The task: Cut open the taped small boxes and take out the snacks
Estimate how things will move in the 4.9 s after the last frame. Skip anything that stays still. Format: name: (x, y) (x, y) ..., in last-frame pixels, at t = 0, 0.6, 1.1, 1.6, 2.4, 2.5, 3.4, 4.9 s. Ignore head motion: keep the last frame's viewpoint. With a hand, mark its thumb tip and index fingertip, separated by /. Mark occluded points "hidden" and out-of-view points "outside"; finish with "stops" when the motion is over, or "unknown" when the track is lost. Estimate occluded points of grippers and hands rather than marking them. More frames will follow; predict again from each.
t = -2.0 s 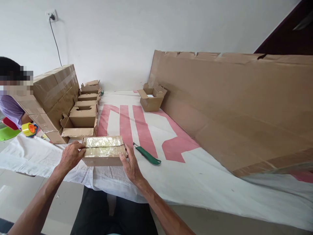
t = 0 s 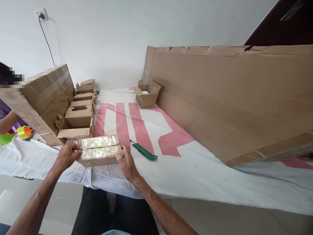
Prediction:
small taped cardboard box: (100, 150) (99, 151) (99, 150) (98, 155) (98, 157) (98, 157) (97, 159) (99, 160)
green utility knife: (144, 151) (144, 151) (144, 151) (144, 151) (143, 148) (141, 140) (92, 149) (90, 150)
left hand: (79, 151)/(78, 152) (78, 154)/(78, 150) (78, 152)/(76, 153) (81, 158)/(84, 152) (79, 157)/(85, 149) unknown
right hand: (117, 153)/(117, 143) (117, 152)/(116, 143) (117, 152)/(116, 143) (115, 155)/(114, 145) (147, 151)/(147, 153) (144, 144)/(145, 147) (96, 150)/(97, 153) (94, 150)/(95, 151)

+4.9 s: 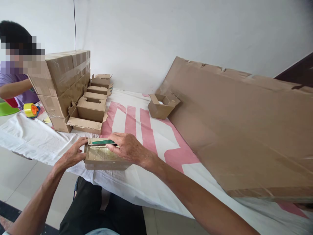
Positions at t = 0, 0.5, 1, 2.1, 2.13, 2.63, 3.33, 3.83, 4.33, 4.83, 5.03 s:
green utility knife: (105, 143) (107, 145) (117, 148) (128, 144) (131, 144) (169, 145) (183, 169) stops
left hand: (88, 154)/(95, 142) (89, 155)/(96, 143) (88, 156)/(96, 146) (90, 155)/(99, 144) (90, 155)/(99, 143) (89, 153)/(95, 140) (93, 162)/(94, 135) (95, 162)/(93, 134) (95, 162)/(95, 137) (95, 148)/(92, 139) (92, 144)/(91, 139)
right hand: (107, 144)/(107, 145) (112, 145)/(114, 147) (121, 148)/(123, 153) (124, 144)/(125, 148) (126, 145)/(127, 148) (166, 150)/(160, 148) (134, 156)/(133, 147) (124, 162)/(126, 144) (124, 153)/(126, 139) (124, 145)/(124, 137) (130, 141)/(126, 138)

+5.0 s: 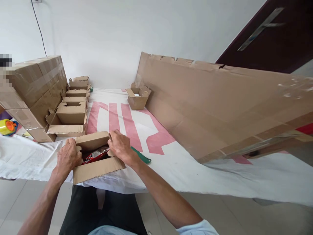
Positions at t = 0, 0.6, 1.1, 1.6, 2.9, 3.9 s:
left hand: (76, 151)/(76, 145) (71, 150)/(73, 148) (74, 155)/(77, 146) (85, 171)/(78, 140) (87, 173)/(79, 141) (88, 174)/(82, 144)
right hand: (112, 139)/(108, 137) (109, 149)/(108, 152) (115, 149)/(119, 153) (120, 149)/(119, 151) (113, 153)/(112, 156) (107, 141)/(109, 148)

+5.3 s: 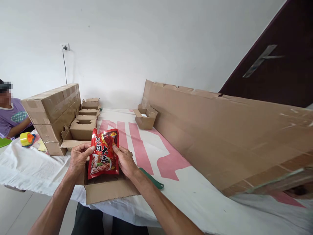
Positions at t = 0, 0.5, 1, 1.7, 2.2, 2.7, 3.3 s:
red snack packet: (104, 153) (105, 153) (106, 154) (101, 132) (101, 136) (101, 137) (103, 127)
left hand: (97, 147)/(94, 150) (95, 148)/(91, 151) (95, 148)/(92, 153) (93, 136)/(89, 139) (97, 146)/(92, 141) (97, 147)/(91, 141) (98, 138)/(93, 132)

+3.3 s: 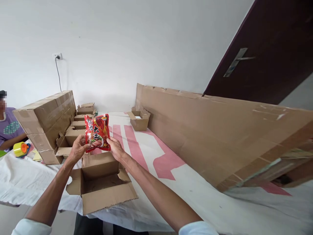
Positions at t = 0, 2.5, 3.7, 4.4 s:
red snack packet: (97, 133) (121, 133) (97, 133) (59, 143)
left hand: (93, 145)/(88, 139) (82, 158)/(80, 158) (92, 144)/(88, 140) (64, 151)/(57, 148)
right hand: (104, 138)/(103, 138) (126, 140)/(123, 139) unknown

